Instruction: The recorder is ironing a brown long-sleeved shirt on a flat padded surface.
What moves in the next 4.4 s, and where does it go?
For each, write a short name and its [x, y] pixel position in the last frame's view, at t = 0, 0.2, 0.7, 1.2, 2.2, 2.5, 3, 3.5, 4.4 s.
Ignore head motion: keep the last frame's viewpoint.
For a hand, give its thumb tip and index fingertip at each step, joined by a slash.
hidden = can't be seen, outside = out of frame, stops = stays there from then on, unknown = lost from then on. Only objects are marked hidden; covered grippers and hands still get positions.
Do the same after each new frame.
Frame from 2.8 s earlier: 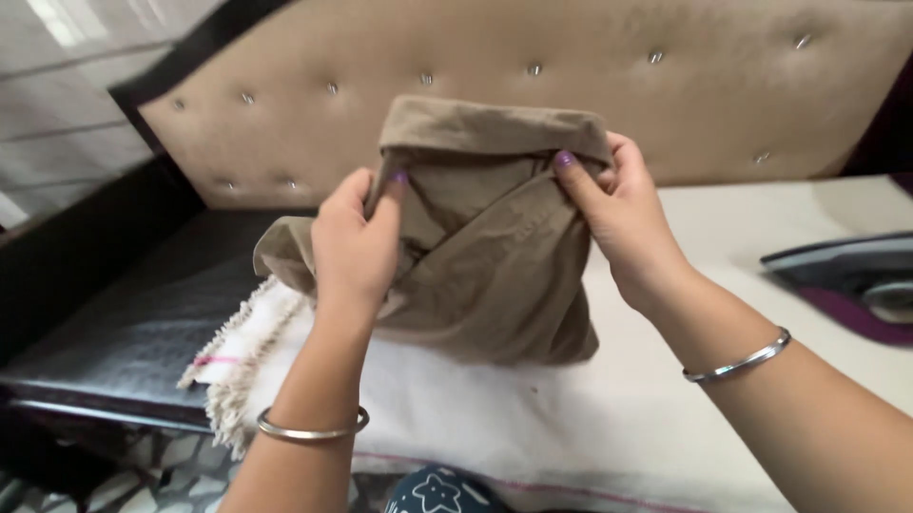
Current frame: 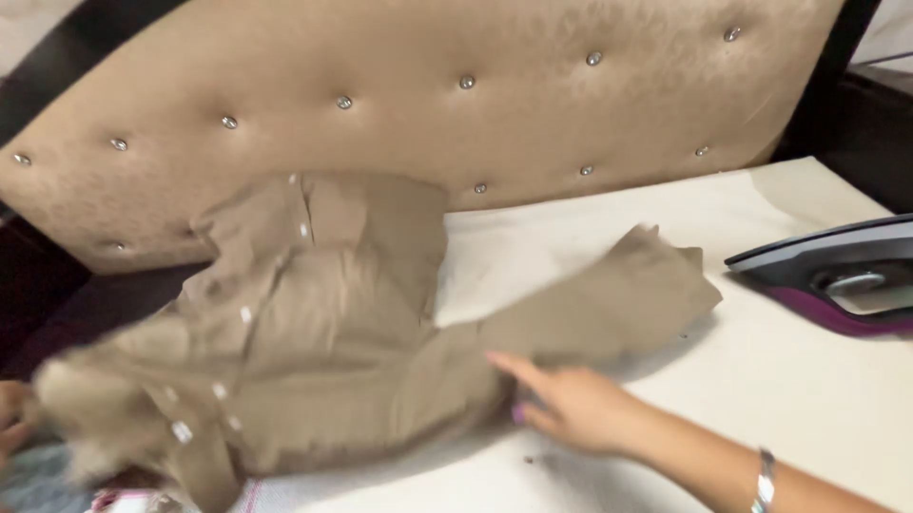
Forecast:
brown long-sleeved shirt: [328, 342] [348, 355] [332, 350] [361, 349] [382, 361] [382, 361] [373, 365] [367, 350] [355, 350]
right hand: [523, 408]/[495, 355] [579, 463]/[549, 414] [693, 332]/[671, 329] [784, 340]/[796, 289] outside [758, 470]/[739, 449] [744, 468]/[722, 449] [738, 477]/[718, 457] [503, 451]/[480, 445]

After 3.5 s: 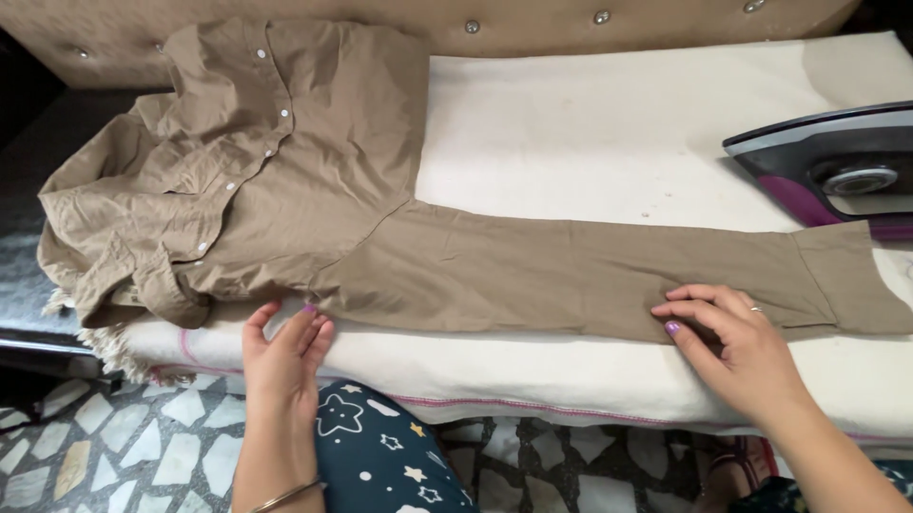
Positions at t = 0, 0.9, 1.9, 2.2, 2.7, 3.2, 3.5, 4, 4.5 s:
left hand: [307, 310]/[273, 301] [426, 287]/[387, 250] [455, 299]/[415, 243] [456, 300]/[434, 244] [520, 276]/[518, 236] [584, 311]/[575, 248] [615, 306]/[613, 241] [765, 311]/[747, 241] [769, 316]/[743, 245]
right hand: [674, 330]/[660, 312] [444, 281]/[424, 276] [470, 203]/[462, 195] [527, 232]/[519, 202] [616, 334]/[602, 335] [681, 265]/[688, 217] [723, 287]/[728, 236] [909, 281]/[910, 243] [898, 259]/[889, 225]

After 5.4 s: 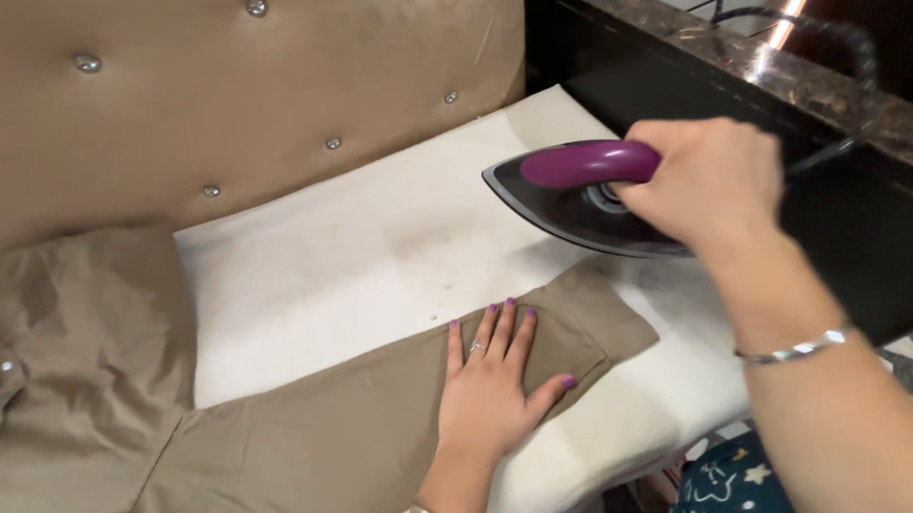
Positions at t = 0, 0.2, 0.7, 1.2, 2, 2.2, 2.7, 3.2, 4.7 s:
purple and black iron: [606, 200] [604, 249] [524, 343] [515, 325] [524, 343] [536, 370] [482, 313] [509, 361] [554, 360]
left hand: [569, 378]/[522, 309] [509, 385]/[454, 328] [414, 473]/[362, 418] [423, 472]/[386, 420] [411, 484]/[366, 424] [413, 485]/[369, 426] [411, 484]/[380, 426] [411, 481]/[371, 423] [412, 476]/[379, 423]
right hand: [614, 178]/[629, 164] [607, 211]/[615, 191] [483, 335]/[490, 324] [474, 371]/[454, 312] [456, 379]/[457, 341] [472, 434]/[472, 377] [395, 340]/[431, 297] [441, 406]/[469, 348] [499, 402]/[509, 354]

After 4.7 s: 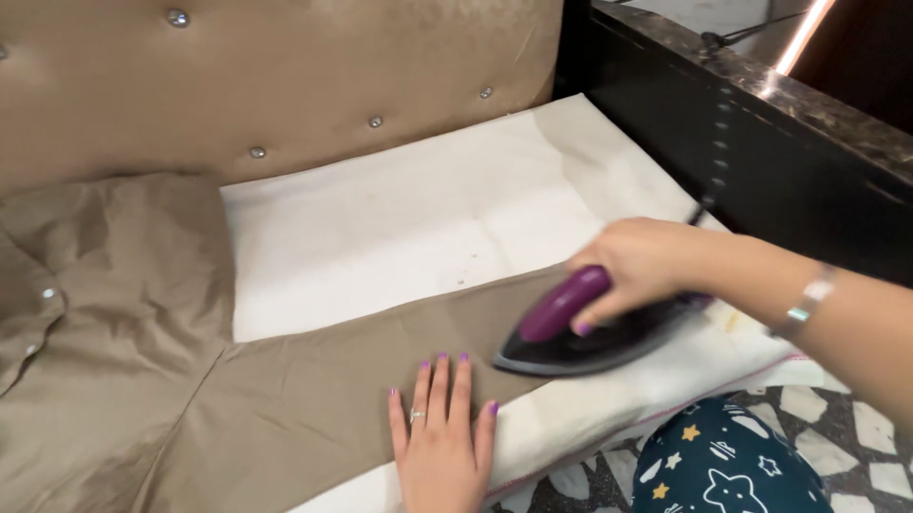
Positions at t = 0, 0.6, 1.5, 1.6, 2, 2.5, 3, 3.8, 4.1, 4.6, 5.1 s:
purple and black iron: [599, 325] [606, 259] [603, 257] [618, 273] [642, 297] [628, 291] [533, 277] [588, 347] [577, 347] [509, 380] [356, 453]
left hand: [493, 401]/[463, 354] [544, 341]/[496, 297] [542, 340]/[498, 299] [543, 340]/[499, 299] [543, 341]/[501, 302] [559, 411]/[539, 362] [552, 443]/[545, 392] outside outside outside outside
right hand: [583, 331]/[585, 296] [570, 239]/[609, 220] [565, 246]/[599, 228] [582, 264]/[607, 244] [615, 294]/[644, 268] [601, 293]/[614, 265] [494, 267]/[525, 238] [581, 356]/[595, 321] [579, 364]/[588, 325] [508, 401]/[514, 352] [305, 484]/[339, 409]

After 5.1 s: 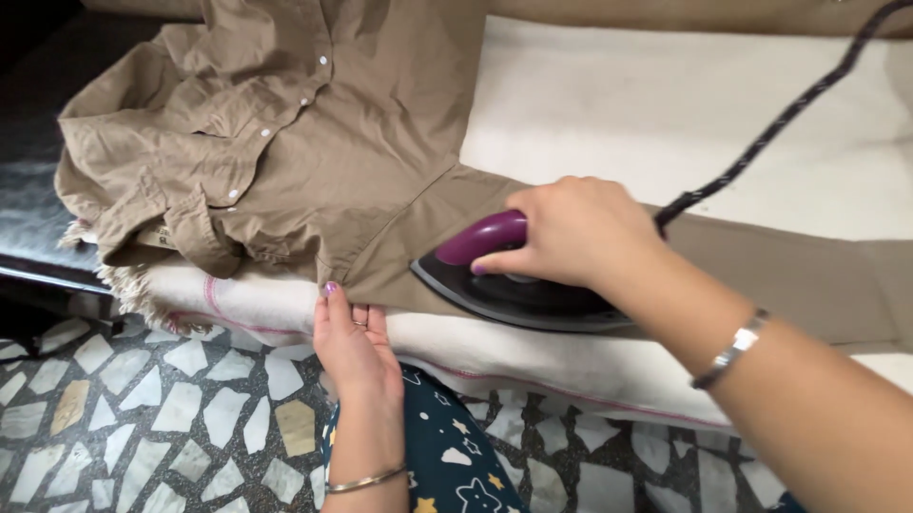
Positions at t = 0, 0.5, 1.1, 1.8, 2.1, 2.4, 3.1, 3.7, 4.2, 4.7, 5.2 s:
purple and black iron: [525, 278] [636, 329] [436, 287] [509, 301] [483, 289] [406, 274] [562, 295] [425, 220] [511, 288] [491, 225] [452, 217]
left hand: [331, 286]/[339, 279] [310, 297]/[317, 308] [303, 300]/[305, 301] [310, 305]/[301, 288] [307, 303]/[289, 284] [297, 309]/[272, 291] [344, 197]/[329, 180] [321, 201]/[305, 166] [366, 226]/[360, 205] [406, 265]/[401, 244] [383, 282]/[375, 261]
right hand: [483, 276]/[522, 240] [604, 331]/[636, 300] [389, 302]/[385, 250] [464, 313]/[457, 258] [439, 302]/[433, 249] [359, 288]/[358, 241] [520, 299]/[517, 249] [374, 206]/[389, 170] [457, 284]/[462, 237] [436, 211]/[449, 173] [396, 198]/[410, 162]

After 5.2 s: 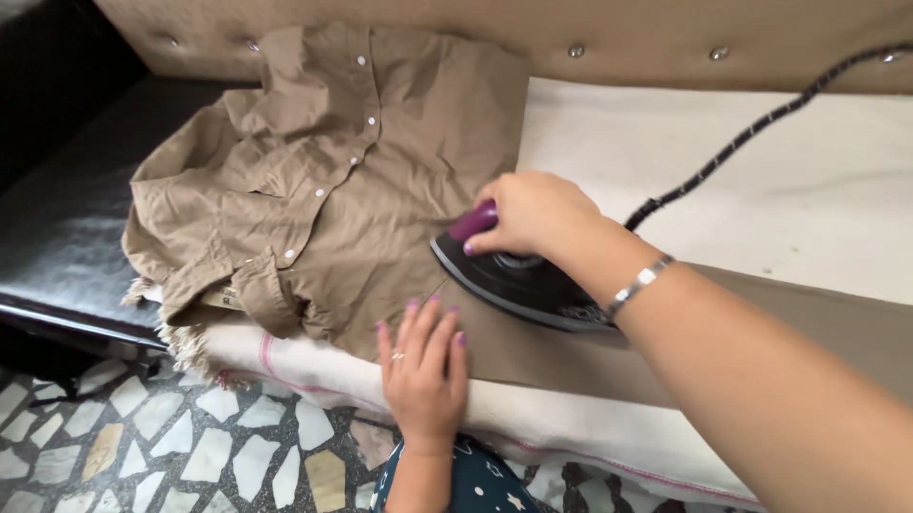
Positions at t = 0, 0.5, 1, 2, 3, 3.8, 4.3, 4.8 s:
purple and black iron: [525, 271] [555, 357] [442, 321] [614, 303] [660, 352] [545, 243] [558, 335] [456, 310]
left hand: [454, 335]/[446, 314] [355, 359]/[350, 376] [337, 370]/[348, 370] [529, 338]/[507, 299] [538, 353]/[522, 308] [538, 355]/[523, 314] [445, 368]/[405, 331] [390, 373]/[357, 342]
right hand: [471, 251]/[482, 216] [514, 376]/[499, 316] [387, 329]/[392, 280] [562, 295]/[566, 250] [598, 340]/[600, 288] [498, 216]/[514, 187] [517, 352]/[506, 298] [402, 306]/[408, 259]

